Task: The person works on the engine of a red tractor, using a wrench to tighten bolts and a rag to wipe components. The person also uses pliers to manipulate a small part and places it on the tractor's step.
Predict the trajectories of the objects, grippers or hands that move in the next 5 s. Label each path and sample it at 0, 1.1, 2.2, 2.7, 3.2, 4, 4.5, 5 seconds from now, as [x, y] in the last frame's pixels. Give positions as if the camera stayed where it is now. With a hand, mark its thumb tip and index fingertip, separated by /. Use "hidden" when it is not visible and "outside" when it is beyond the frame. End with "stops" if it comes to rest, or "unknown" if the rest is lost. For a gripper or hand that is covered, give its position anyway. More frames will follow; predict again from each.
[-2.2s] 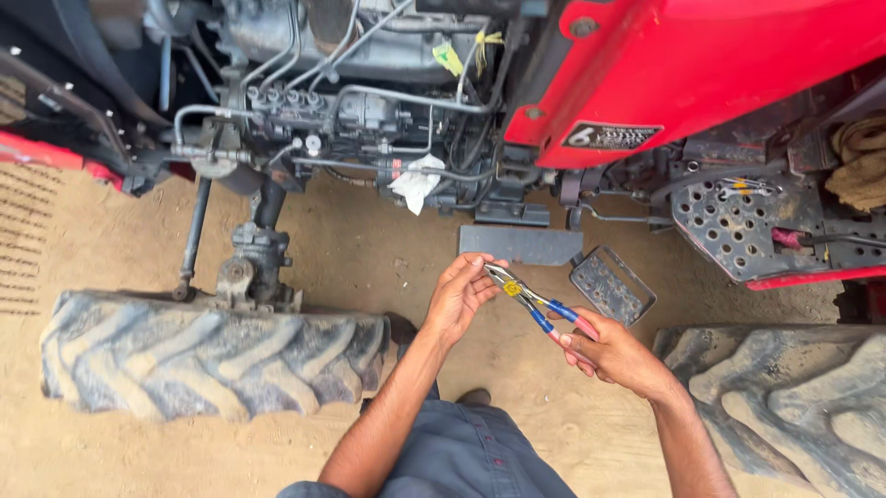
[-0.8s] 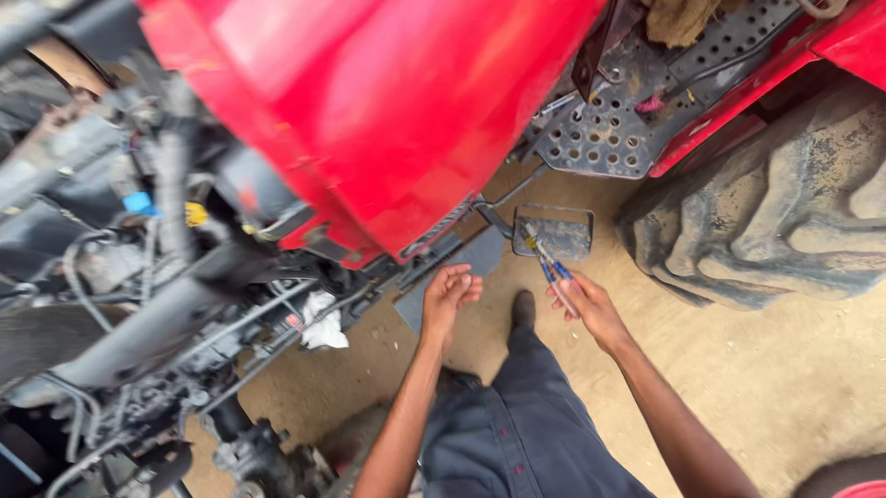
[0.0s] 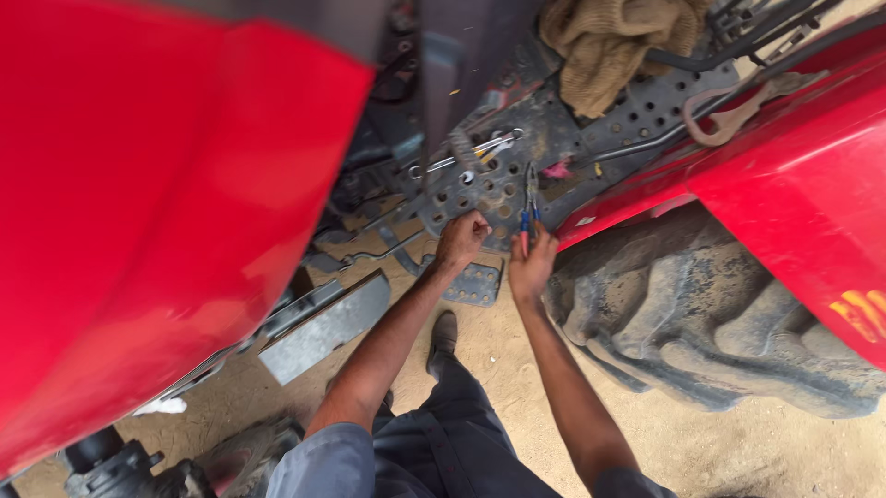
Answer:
pliers with blue and red handles: [529, 212] [501, 200] stops
left hand: [491, 227]/[485, 227] [536, 220]/[528, 218] [302, 396]/[305, 387] [248, 413]/[253, 405] [100, 412]/[108, 397] [57, 404]/[60, 393] [52, 427]/[41, 412] [103, 399]/[92, 366]
right hand: [515, 236]/[538, 221] [517, 258]/[524, 243] [327, 324]/[325, 317] [314, 324]/[319, 320] [148, 331]/[138, 324] [118, 330]/[122, 317] [108, 336]/[119, 319] [121, 345]/[105, 323]

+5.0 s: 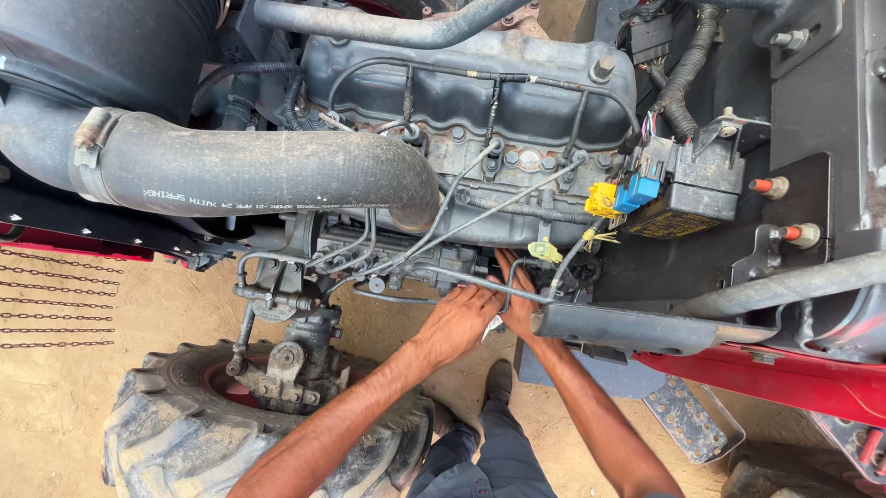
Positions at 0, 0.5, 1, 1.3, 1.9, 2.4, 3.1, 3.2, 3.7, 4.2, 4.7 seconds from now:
left hand: [480, 323]/[500, 293] [486, 329]/[501, 306] [484, 334]/[502, 307] [485, 329]/[504, 302] [482, 340]/[498, 316] [457, 361]/[471, 342] [452, 315]/[451, 289] [458, 307]/[452, 286] [470, 292]/[463, 281] [461, 294]/[456, 280] [455, 290]/[452, 283]
right hand: [494, 280]/[498, 253] [492, 273]/[480, 237] [483, 270]/[474, 234] [489, 265]/[477, 232] [495, 260]/[483, 241] [493, 284]/[485, 253] [465, 293]/[466, 281] [469, 287]/[468, 278] [468, 264]/[475, 256] [474, 264]/[477, 257] [474, 263]/[472, 251]

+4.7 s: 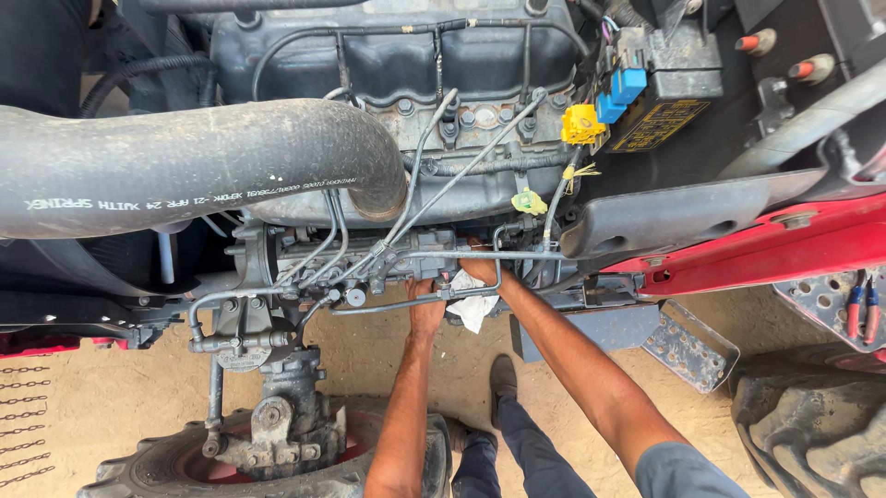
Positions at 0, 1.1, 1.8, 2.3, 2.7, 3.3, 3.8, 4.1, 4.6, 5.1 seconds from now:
small metal washer: hidden hidden hidden [479, 312] [536, 335] [618, 354] [658, 349] [671, 348] [661, 346] [621, 353]
left hand: [444, 279]/[438, 273] [488, 296]/[484, 268] [485, 301]/[479, 278] [475, 313]/[479, 302] [528, 339]/[529, 329] [612, 354]/[601, 338] [652, 352]/[637, 334] [667, 350]/[664, 333] [656, 350]/[654, 332] [613, 359]/[607, 349]
right hand: [455, 246]/[450, 235] [498, 253]/[492, 214] [499, 243]/[490, 200] [512, 265]/[500, 250] [573, 361]/[552, 324] [633, 378]/[622, 348] [686, 373]/[663, 352] [704, 362]/[701, 319] [691, 366]/[689, 323] [647, 358]/[637, 323]

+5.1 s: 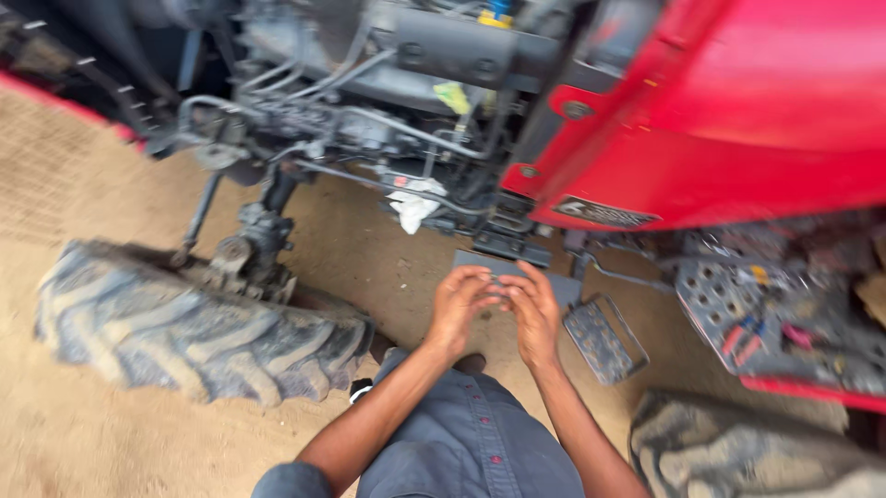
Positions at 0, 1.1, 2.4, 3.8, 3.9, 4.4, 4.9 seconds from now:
small metal washer: [494, 281] [513, 283] [528, 276] [531, 287] [531, 287] [533, 297] [525, 308]
left hand: [482, 279]/[484, 273] [507, 275]/[511, 275] [520, 278]/[522, 278] [522, 290]/[526, 288] [523, 292]/[526, 290] [507, 292]/[513, 293] [521, 309]/[517, 307]
right hand: [514, 292]/[520, 265] [590, 227]/[594, 219] [552, 305]/[550, 278] [537, 298]/[552, 275] [536, 298]/[551, 276] [540, 303]/[560, 265] [534, 313]/[544, 266]

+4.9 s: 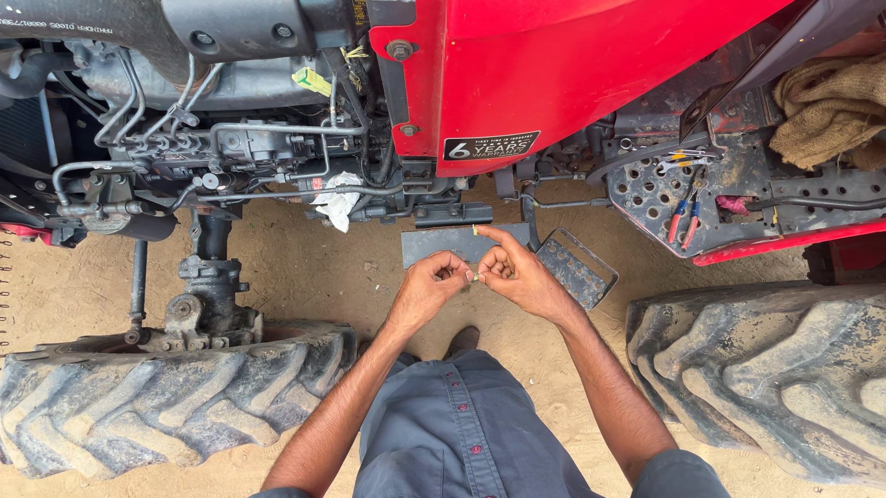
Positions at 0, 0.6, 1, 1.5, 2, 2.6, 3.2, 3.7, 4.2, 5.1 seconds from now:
small metal washer: [472, 275] [464, 257] [465, 255] [469, 248] [466, 241] [451, 251] [463, 270] [452, 258] [458, 251] hidden
left hand: [469, 277]/[466, 277] [456, 255]/[460, 262] [458, 253]/[460, 261] [460, 247]/[463, 253] [458, 242]/[460, 248] [445, 254]/[448, 257] [455, 274]/[459, 274] [449, 257]/[447, 255] [419, 259]/[418, 244] [374, 229]/[361, 221]
right hand: [481, 277]/[477, 229] [499, 274]/[476, 260] [506, 270]/[478, 253] [499, 268]/[477, 247] [506, 266]/[483, 243] [510, 273]/[498, 254] [502, 281]/[494, 260] [530, 322]/[516, 306] [515, 297]/[501, 276] [422, 258]/[413, 248]

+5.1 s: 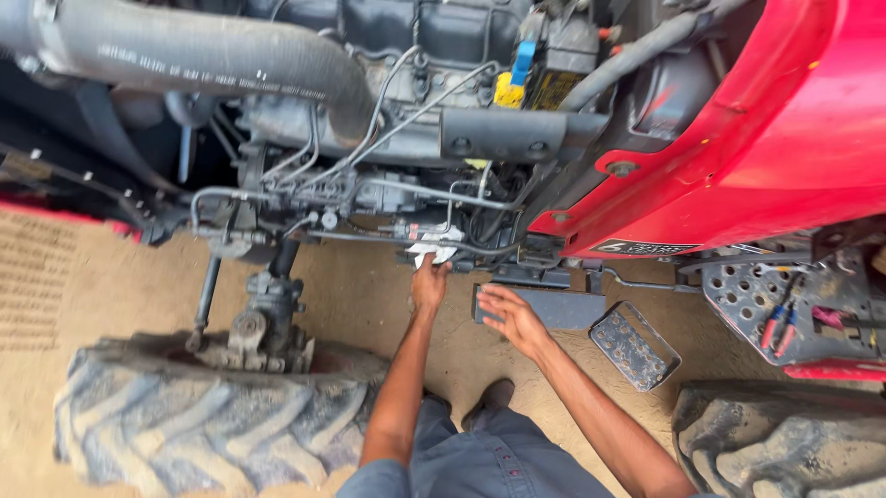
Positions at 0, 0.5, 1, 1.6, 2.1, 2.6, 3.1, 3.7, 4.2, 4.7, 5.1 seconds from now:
white rag: [435, 245] [430, 292] [475, 300] [648, 360] [757, 325] [750, 325] [759, 319] [782, 315] stops
open-end wrench with yellow band: [781, 265] [781, 265] [781, 265] [781, 265] [781, 265] [765, 299] [747, 340] [513, 337] [392, 299] [428, 254] [400, 211]
open-end wrench with yellow band: [781, 266] [781, 266] [781, 266] [781, 266] [781, 266] [760, 300] [735, 340] [519, 335] [464, 284] [463, 260] [467, 243]
left hand: [449, 262]/[436, 251] [427, 308]/[425, 290] [467, 281]/[484, 284] [624, 373]/[626, 368] [730, 295]/[726, 288] [742, 288]/[735, 264] [695, 338]/[679, 347] [503, 319]/[506, 314] [397, 273]/[414, 278] [448, 247]/[453, 245] [410, 219]/[418, 203]
right hand: [496, 302]/[487, 289] [440, 271]/[432, 268] [473, 307]/[477, 314] [660, 353]/[652, 358] [766, 315]/[782, 318] [769, 310]/[795, 298] [817, 315]/[811, 304] [511, 334]/[496, 340] [470, 292]/[446, 290] [466, 274]/[461, 279] [465, 253]/[457, 259]

